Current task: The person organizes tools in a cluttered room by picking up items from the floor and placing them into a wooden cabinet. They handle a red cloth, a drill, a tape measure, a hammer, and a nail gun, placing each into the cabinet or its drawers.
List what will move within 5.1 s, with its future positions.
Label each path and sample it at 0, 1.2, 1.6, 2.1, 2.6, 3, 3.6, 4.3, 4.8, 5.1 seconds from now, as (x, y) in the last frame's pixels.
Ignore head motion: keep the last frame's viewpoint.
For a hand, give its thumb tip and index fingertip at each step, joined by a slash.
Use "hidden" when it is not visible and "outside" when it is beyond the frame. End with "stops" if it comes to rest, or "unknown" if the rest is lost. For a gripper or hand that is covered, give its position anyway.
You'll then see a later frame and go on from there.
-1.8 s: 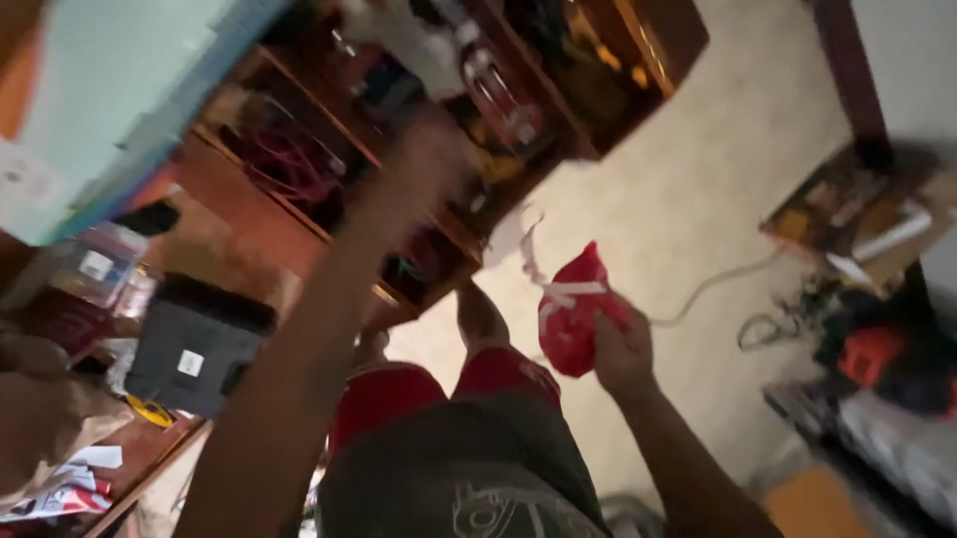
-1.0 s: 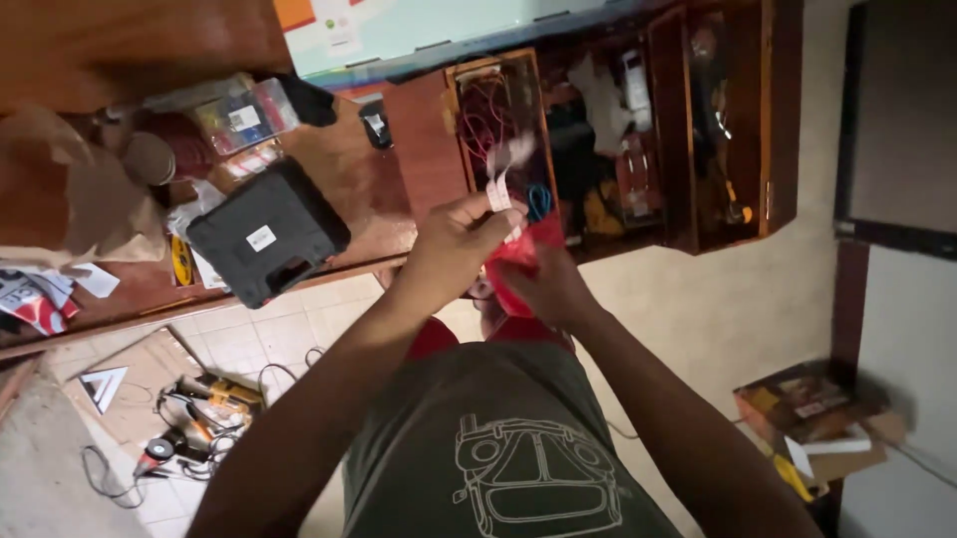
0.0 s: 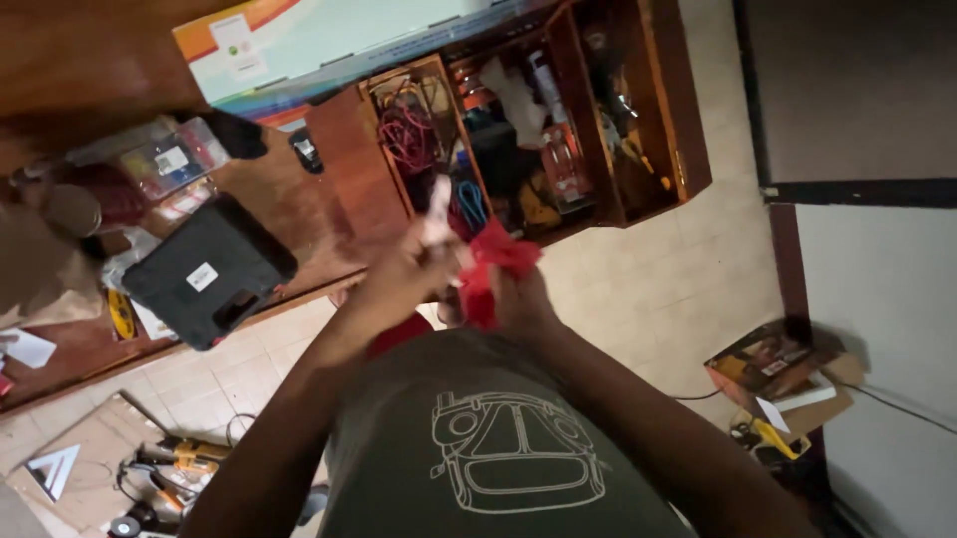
red plastic bag: (493, 269) (430, 252) (429, 257) (439, 252) (457, 256) (450, 252) stops
white paper strip: (438, 218) (384, 248) (398, 261) hidden hidden hidden hidden hidden hidden hidden
left hand: (465, 265)/(458, 243) (397, 265)/(395, 277) (416, 278)/(416, 293) (451, 273)/(445, 269) (455, 244)/(459, 250) (438, 258)/(429, 248) (455, 279)/(452, 283) (438, 238)/(434, 228) (428, 289)/(429, 281) (476, 269)/(463, 253)
right hand: (490, 275)/(485, 270) (449, 256)/(450, 252) (448, 265)/(451, 263) (475, 250)/(475, 251) (487, 276)/(487, 278) (489, 265)/(490, 268) (490, 257)/(492, 257) (499, 250)/(499, 256) (494, 273)/(505, 272) (485, 268)/(483, 268)

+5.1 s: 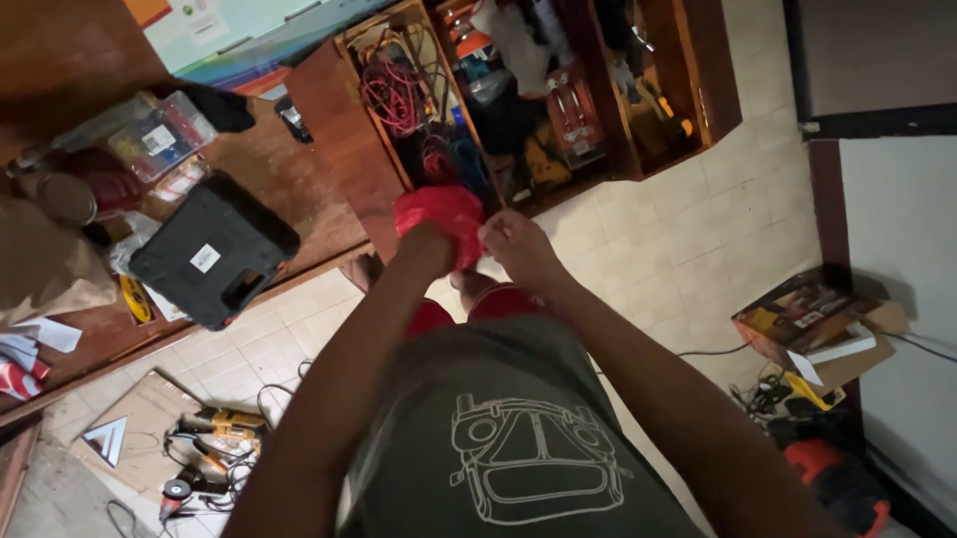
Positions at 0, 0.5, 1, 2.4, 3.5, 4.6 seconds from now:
red plastic bag: (443, 220) (451, 194) (425, 201) (520, 184) (515, 166) hidden
left hand: (476, 235)/(462, 217) (433, 205)/(429, 200) (427, 189)/(409, 186) (445, 243)/(456, 249) (470, 239)/(464, 248) (401, 282)/(405, 281)
right hand: (482, 233)/(481, 234) (489, 215)/(494, 187) (432, 221)/(432, 207) (530, 182)/(534, 151) (500, 158)/(496, 161) (366, 190)/(373, 187)

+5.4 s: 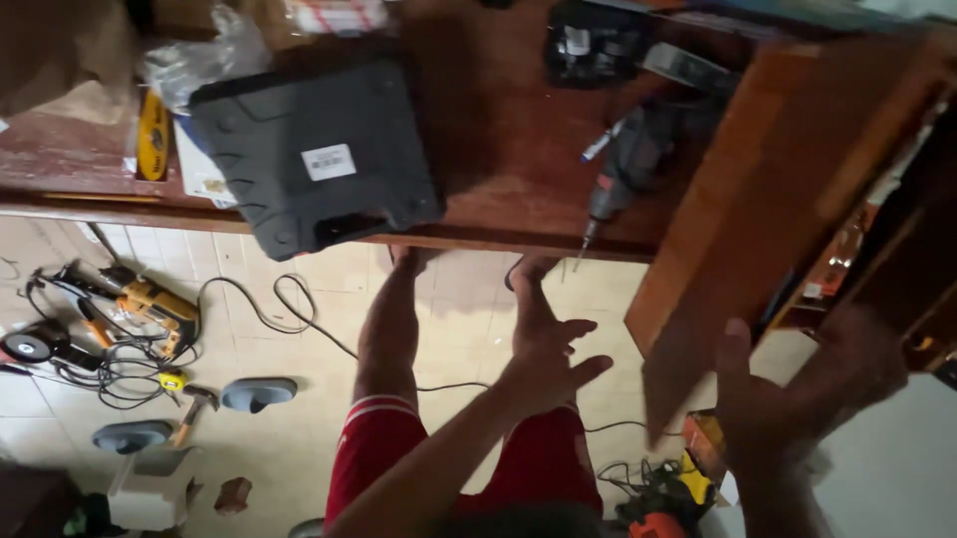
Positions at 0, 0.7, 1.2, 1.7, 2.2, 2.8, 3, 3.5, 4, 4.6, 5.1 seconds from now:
wooden toolbox tray with hinged lid: (778, 224) (796, 221) (792, 229) (790, 219) (800, 209) stops
dark grey corded drill: (636, 157) (660, 149) (630, 136) (535, 150) (543, 143) (535, 149) (529, 160) stops
grey metal nail gun: (691, 69) (691, 69) (691, 69) (691, 69) (654, 107) (645, 168) (681, 160) (650, 162) (717, 182) (666, 187) (540, 134)
left hand: (616, 359)/(593, 343) (637, 237)/(599, 189) (611, 191)/(558, 143) (540, 187)/(479, 134) (547, 189)/(474, 142) (530, 244)/(499, 169) (593, 217)/(573, 182) (663, 205)/(627, 198) (759, 218)/(697, 196) (672, 234)/(656, 242) (594, 186)/(593, 187)
right hand: (753, 323)/(830, 320) (794, 334)/(799, 334) (796, 324)/(821, 322) (717, 256)/(764, 224) (663, 76)/(665, 87) (626, 200)/(643, 204) (653, 174)/(713, 136) (616, 274)/(642, 226) (950, 211)/(950, 213) (849, 148)/(853, 132) (870, 127)/(877, 101)

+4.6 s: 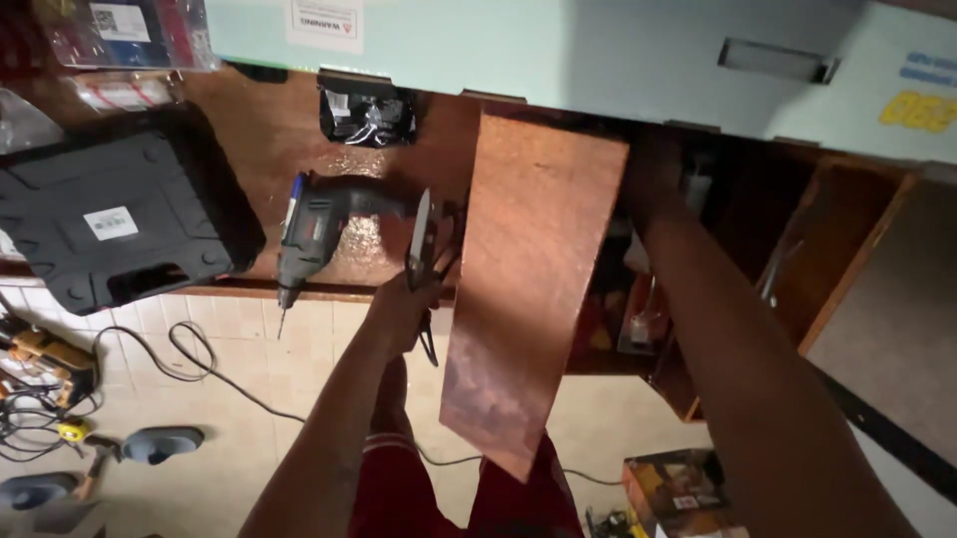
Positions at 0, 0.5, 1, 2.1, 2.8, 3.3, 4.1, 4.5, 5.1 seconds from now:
wooden toolbox tray with hinged lid: (531, 284) (531, 284) (531, 284) (525, 280) (524, 257) (484, 273) (525, 265) (523, 230) (525, 256)
grey metal nail gun: (420, 239) (237, 198) (105, 160) (748, 261) (791, 231) stops
left hand: (439, 283)/(431, 290) (324, 242)/(325, 243) (205, 245)/(197, 254) (552, 397)/(524, 328) (568, 400)/(539, 329) (426, 446)/(412, 376) (512, 433)/(495, 372) (544, 380)/(541, 334) (355, 459)/(340, 430)
right hand: (664, 194)/(668, 179) (685, 174)/(690, 150) (666, 174)/(663, 165) (760, 294)/(761, 287) (649, 335)/(636, 303) (543, 197)/(595, 130) (639, 182)/(633, 157) (615, 293)/(620, 265) (402, 407)/(401, 390)

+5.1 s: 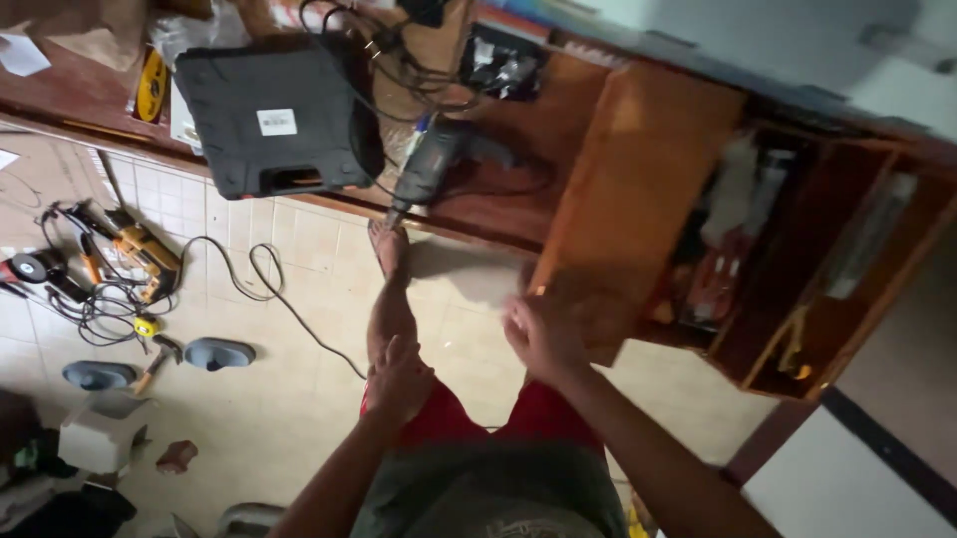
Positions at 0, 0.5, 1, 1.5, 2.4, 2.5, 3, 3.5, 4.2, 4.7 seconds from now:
white marker with blue cap: (416, 140) (433, 146) (452, 151) (854, 343) (803, 342) (803, 342) hidden hidden hidden hidden
left hand: (429, 375)/(417, 349) (357, 379)/(347, 347) (366, 382)/(359, 353) (509, 377)/(507, 344) (761, 366)/(791, 343) (717, 369)/(737, 347) (653, 403)/(660, 376) (405, 447)/(401, 423) (309, 465)/(315, 451) (158, 286)/(126, 242)
right hand: (502, 319)/(503, 304) (418, 124)/(438, 100) (459, 140)/(471, 149) (839, 347)/(858, 334) (817, 343)/(832, 333) (807, 361)/(808, 351) (787, 338)/(798, 324) (514, 385)/(507, 357) (286, 348)/(301, 324) (295, 223)/(289, 186)

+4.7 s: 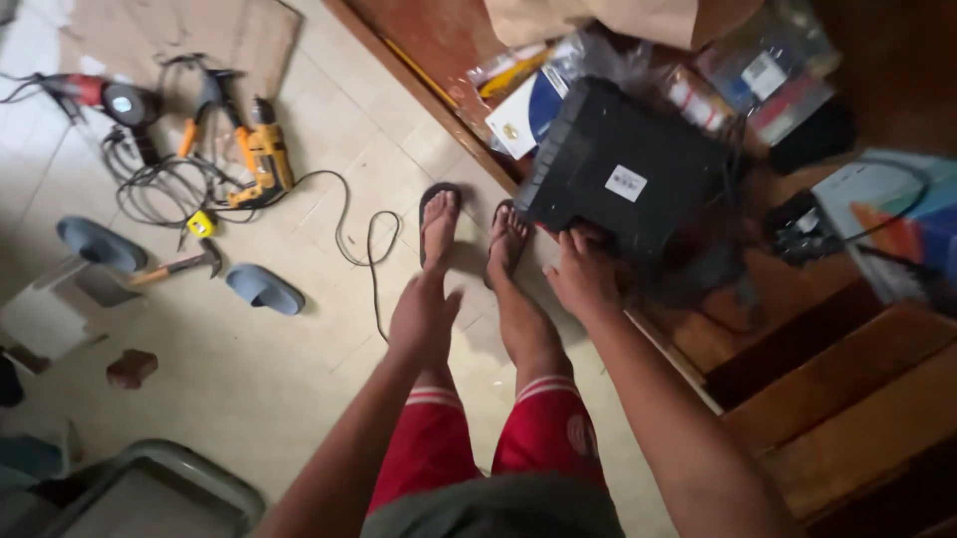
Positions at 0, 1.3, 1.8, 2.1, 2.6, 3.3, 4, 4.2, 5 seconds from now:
black plastic tool case: (628, 176) (649, 194) stops
blue and white packet: (529, 111) (576, 192) (597, 202) (553, 191) (596, 215) (545, 166) (528, 103) (532, 124) (527, 140)
small light blue pack: hidden (513, 108) (504, 112) (512, 207) (557, 228) hidden hidden hidden hidden
translucent white plastic bag: (601, 63) (601, 63) (601, 63) (601, 63) (601, 63) (587, 103) (510, 76) (502, 81) (538, 127)
left hand: (454, 294)/(442, 232) (539, 185)/(530, 188) (494, 130)/(479, 111) (502, 218)/(513, 207) (530, 108)/(515, 106) (559, 87)/(555, 87) (503, 135)/(501, 84) (507, 131)/(528, 70) (451, 260)/(445, 249)
right hand: (550, 267)/(566, 233) (556, 219)/(562, 219) (578, 222)/(580, 233) (545, 201)/(553, 204) (576, 226)/(585, 227) (545, 173)/(551, 176) (514, 143)/(531, 131) (500, 154)/(531, 139) (759, 81)/(782, 110)

